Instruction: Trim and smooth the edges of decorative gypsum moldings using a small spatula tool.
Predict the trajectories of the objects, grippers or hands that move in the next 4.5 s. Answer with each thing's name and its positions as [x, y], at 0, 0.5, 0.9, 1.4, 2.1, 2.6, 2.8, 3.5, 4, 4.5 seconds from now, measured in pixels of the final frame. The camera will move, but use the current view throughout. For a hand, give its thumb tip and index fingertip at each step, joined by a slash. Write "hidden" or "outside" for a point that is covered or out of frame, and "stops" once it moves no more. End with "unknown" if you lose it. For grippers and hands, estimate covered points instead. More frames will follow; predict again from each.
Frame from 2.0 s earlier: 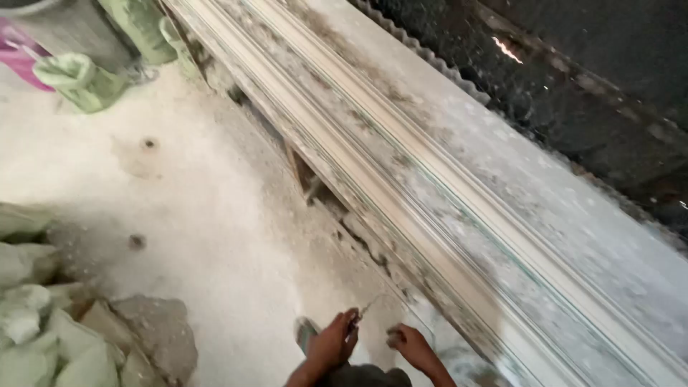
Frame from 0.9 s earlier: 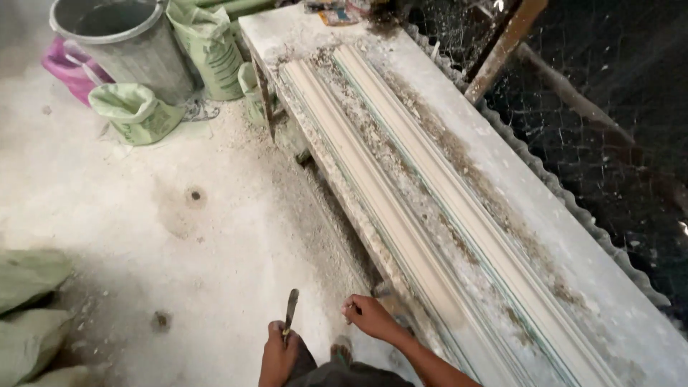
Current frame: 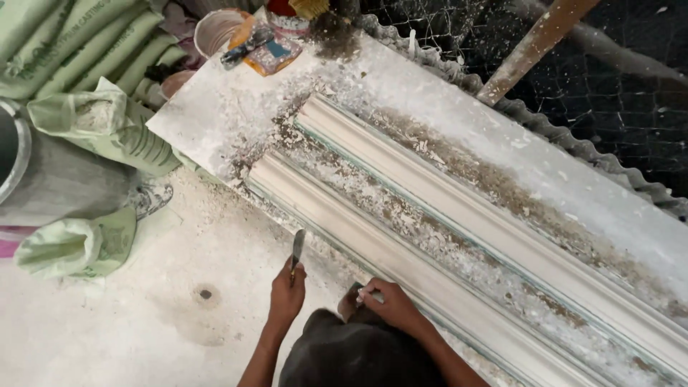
small spatula with purple handle: [296, 258] [329, 191] [291, 157] [297, 132] [321, 103] [328, 99] [330, 104] [309, 91] [309, 87] [313, 87]
left hand: [300, 268]/[299, 255] [328, 193]/[336, 196] [294, 150]/[294, 146] [299, 124]/[300, 126] [305, 98]/[312, 114] [319, 99]/[326, 87] [319, 107]/[326, 96] [299, 89]/[303, 87] [297, 88]/[302, 87] [310, 88]/[320, 89]
right hand: [364, 296]/[364, 299] [375, 222]/[371, 224] [335, 139]/[344, 124] [328, 140]/[344, 123] [320, 111]/[330, 106] [328, 108]/[337, 105] [331, 108]/[339, 106] [315, 96]/[316, 96] [324, 86]/[324, 83] [301, 120]/[313, 109]

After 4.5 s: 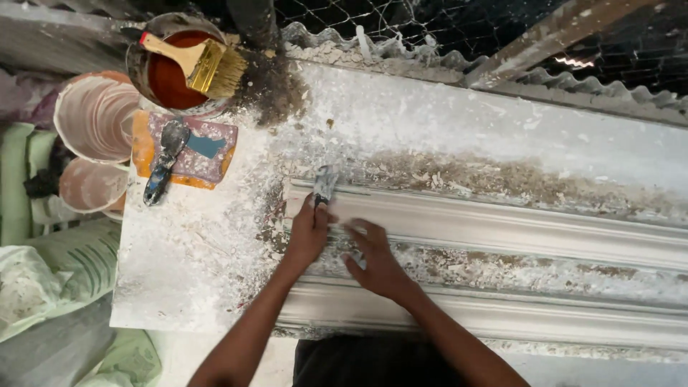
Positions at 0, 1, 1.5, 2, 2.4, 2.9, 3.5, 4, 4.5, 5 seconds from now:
small spatula with purple handle: [320, 198] [347, 183] [365, 185] [367, 188] [401, 190] [398, 191] [417, 198] [420, 199] [427, 195] [425, 193]
left hand: [322, 207]/[326, 191] [350, 188]/[359, 184] [368, 190]/[376, 187] [373, 196]/[380, 186] [416, 198]/[421, 186] [408, 196]/[413, 190] [430, 208]/[432, 200] [428, 209]/[436, 200] [438, 201]/[442, 195] [434, 195]/[439, 192]
right hand: [345, 257]/[341, 228] [460, 236]/[474, 215] [464, 236]/[476, 215] [451, 222]/[462, 201] [431, 220]/[442, 196] [433, 226]/[442, 202] [452, 230]/[459, 207] [469, 232]/[469, 208] [463, 229]/[470, 204] [466, 226]/[472, 202]

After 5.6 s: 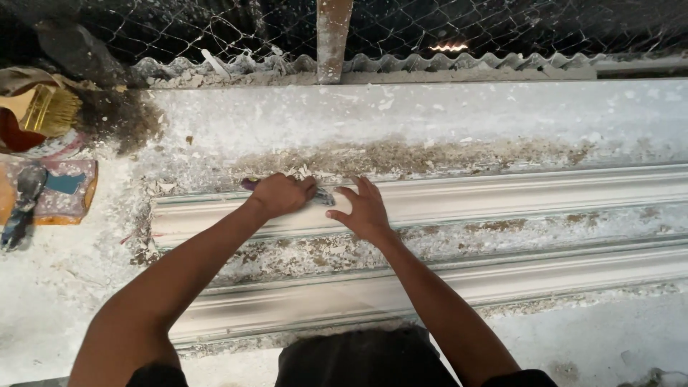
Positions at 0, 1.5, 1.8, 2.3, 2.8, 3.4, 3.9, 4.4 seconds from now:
small spatula with purple handle: [289, 192] [295, 188] [306, 188] [308, 186] [301, 187] [287, 185] [294, 184] [292, 177]
left hand: [299, 195]/[307, 190] [300, 192]/[303, 192] [315, 191]/[316, 193] [318, 190]/[320, 190] [310, 188]/[311, 190] [297, 189]/[302, 186] [301, 187]/[307, 187] [303, 180]/[308, 181]
right hand: [328, 215]/[336, 189] [336, 216]/[346, 190] [335, 212]/[347, 186] [337, 212]/[349, 185] [338, 215]/[351, 187] [340, 214]/[350, 186] [339, 212]/[350, 185] [340, 208]/[352, 180]

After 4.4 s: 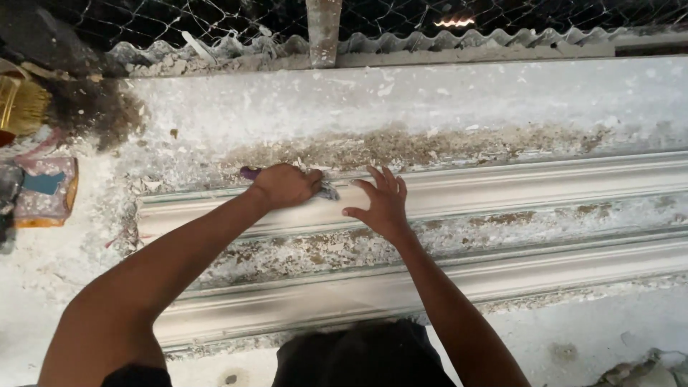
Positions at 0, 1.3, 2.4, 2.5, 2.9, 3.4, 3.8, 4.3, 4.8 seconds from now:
small spatula with purple handle: [290, 184] [314, 183] [325, 181] [315, 183] [317, 183] [353, 179] [372, 175] [367, 165] [381, 178]
left hand: [302, 187]/[307, 187] [322, 187]/[327, 186] [339, 186]/[338, 187] [335, 188]/[328, 186] [330, 189]/[327, 192] [362, 184]/[361, 185] [385, 182]/[387, 176] [386, 172]/[382, 169] [394, 186]/[393, 180]
right hand: [342, 214]/[354, 184] [348, 212]/[357, 184] [357, 213]/[369, 183] [358, 213]/[370, 182] [376, 210]/[387, 179] [377, 206]/[391, 179] [386, 208]/[405, 180] [438, 208]/[442, 178] [440, 206]/[443, 176]

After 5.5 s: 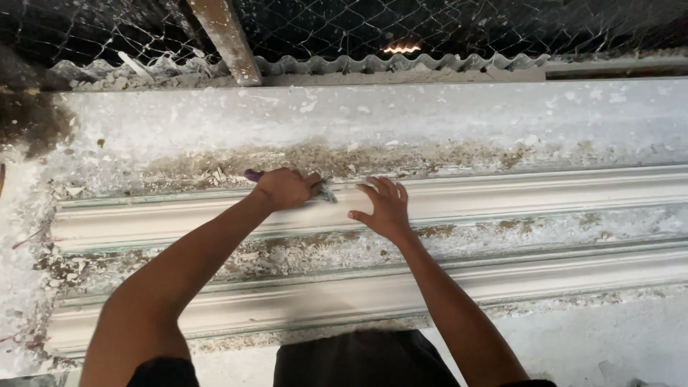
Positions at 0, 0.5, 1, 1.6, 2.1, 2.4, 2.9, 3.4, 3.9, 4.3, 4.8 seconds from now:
small spatula with purple handle: [291, 186] [321, 185] [311, 181] [310, 196] [364, 256] [362, 263] [339, 265] [316, 211] [333, 189] [349, 190] [343, 186]
left hand: [301, 190]/[311, 190] [335, 189]/[341, 183] [326, 186]/[330, 178] [323, 192]/[330, 186] [376, 260]/[357, 246] [369, 263]/[356, 252] [347, 266]/[332, 253] [325, 207]/[328, 196] [338, 190]/[348, 188] [355, 191]/[364, 190] [348, 186]/[351, 191]
right hand: [349, 215]/[358, 187] [349, 215]/[360, 185] [368, 210]/[378, 184] [428, 193]/[431, 191] [436, 204]/[438, 203] [436, 218]/[434, 215] [419, 246]/[424, 252] [425, 207]/[429, 189] [379, 208]/[381, 189] [382, 209]/[387, 190] [389, 212]/[398, 190]

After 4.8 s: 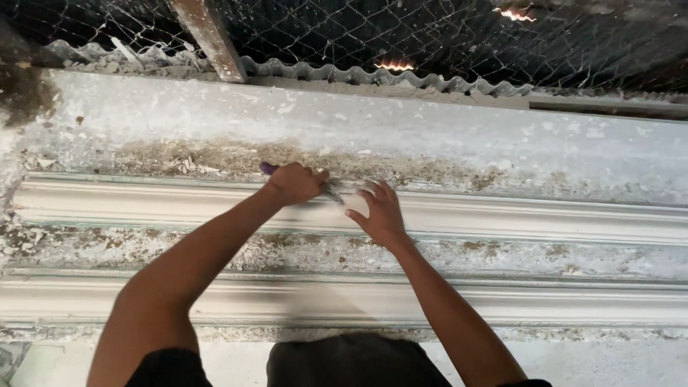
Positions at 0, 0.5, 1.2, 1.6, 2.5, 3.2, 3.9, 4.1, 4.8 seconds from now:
small spatula with purple handle: [303, 184] [309, 184] [295, 183] [324, 188] [343, 193] [336, 186] [334, 189] [338, 191] [354, 187]
left hand: [306, 184]/[312, 190] [317, 186]/[323, 187] [305, 188]/[312, 190] [327, 189]/[334, 191] [354, 190]/[351, 196] [349, 189]/[348, 192] [347, 192]/[358, 190] [347, 193]/[358, 190] [361, 191]/[375, 191]
right hand: [347, 214]/[360, 193] [353, 214]/[365, 193] [367, 214]/[375, 193] [364, 217]/[372, 196] [390, 221]/[396, 199] [393, 219]/[394, 194] [393, 217]/[397, 190] stops

